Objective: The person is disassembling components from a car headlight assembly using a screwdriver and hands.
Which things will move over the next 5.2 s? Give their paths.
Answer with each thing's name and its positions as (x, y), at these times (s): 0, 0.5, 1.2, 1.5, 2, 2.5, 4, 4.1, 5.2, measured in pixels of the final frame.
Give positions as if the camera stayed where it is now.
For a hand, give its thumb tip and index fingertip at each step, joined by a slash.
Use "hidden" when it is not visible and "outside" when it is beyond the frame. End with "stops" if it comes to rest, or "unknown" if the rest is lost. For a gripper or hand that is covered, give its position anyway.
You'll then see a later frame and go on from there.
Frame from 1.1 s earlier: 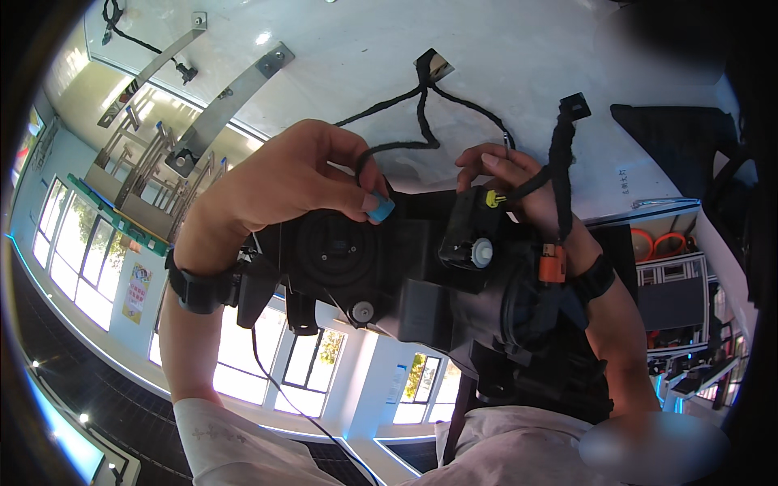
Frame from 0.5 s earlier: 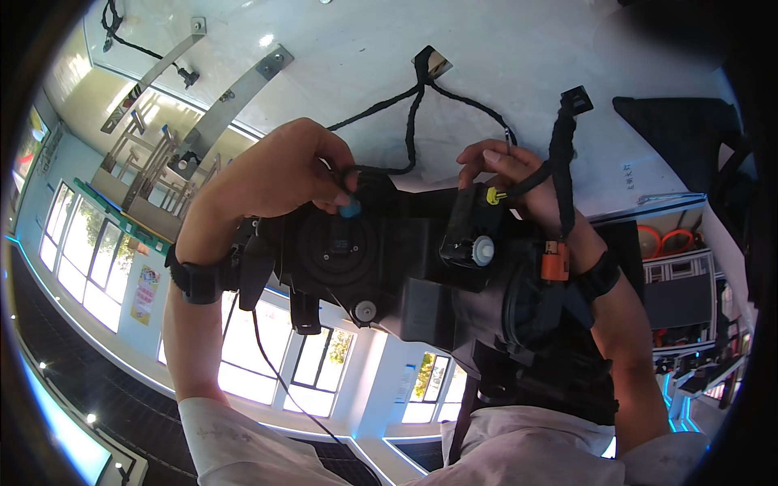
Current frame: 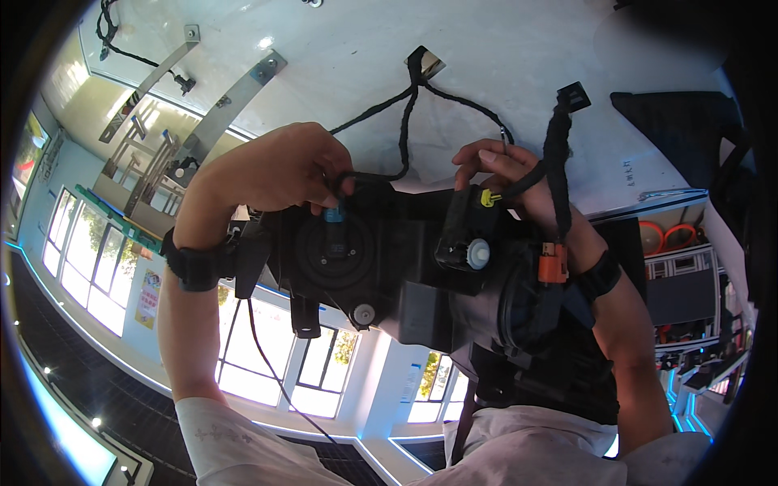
blue connector on black cable: (334, 214) (347, 216) (348, 217) (350, 220) (337, 215) (340, 212) hidden hidden hidden
screwdriver: (506, 141) (506, 142) (504, 143) (505, 143) (505, 143) (507, 141) (494, 168) (494, 167) (488, 166)
left hand: (332, 197)/(340, 190) (345, 203)/(351, 194) (357, 205)/(343, 197) (364, 206)/(338, 196) (342, 195)/(331, 185) (344, 200)/(331, 184) (405, 186)/(405, 177) (405, 188)/(405, 179) (405, 193)/(408, 182)
right hand: (482, 147)/(457, 160) (483, 149)/(458, 160) (485, 151)/(456, 160) (484, 152)/(457, 161) (485, 150)/(458, 160) (487, 149)/(458, 158) (472, 177)/(456, 181) stops

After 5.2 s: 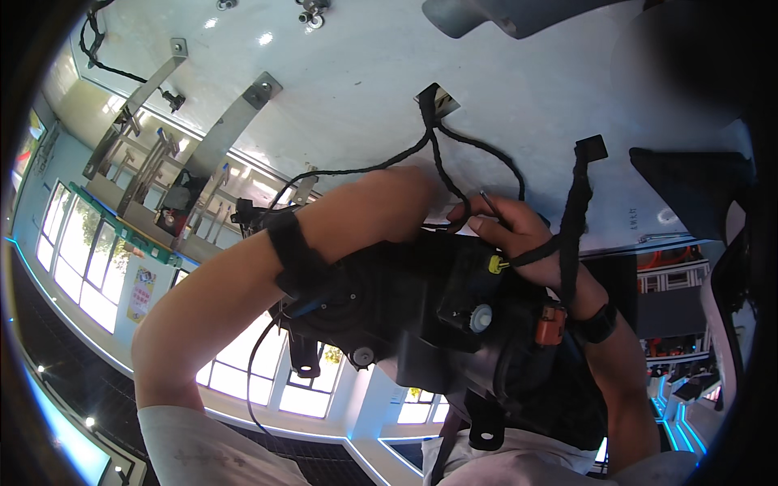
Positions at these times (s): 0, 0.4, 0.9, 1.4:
screwdriver: (491, 207) (483, 206) (476, 199) (468, 189)
left hand: (404, 225)/(407, 212) (399, 223)/(410, 213) (400, 227)/(410, 217) (395, 231)/(384, 211)
right hand: (473, 219)/(453, 216) (470, 219)/(450, 216) (456, 211)/(447, 214) (436, 212)/(412, 182)

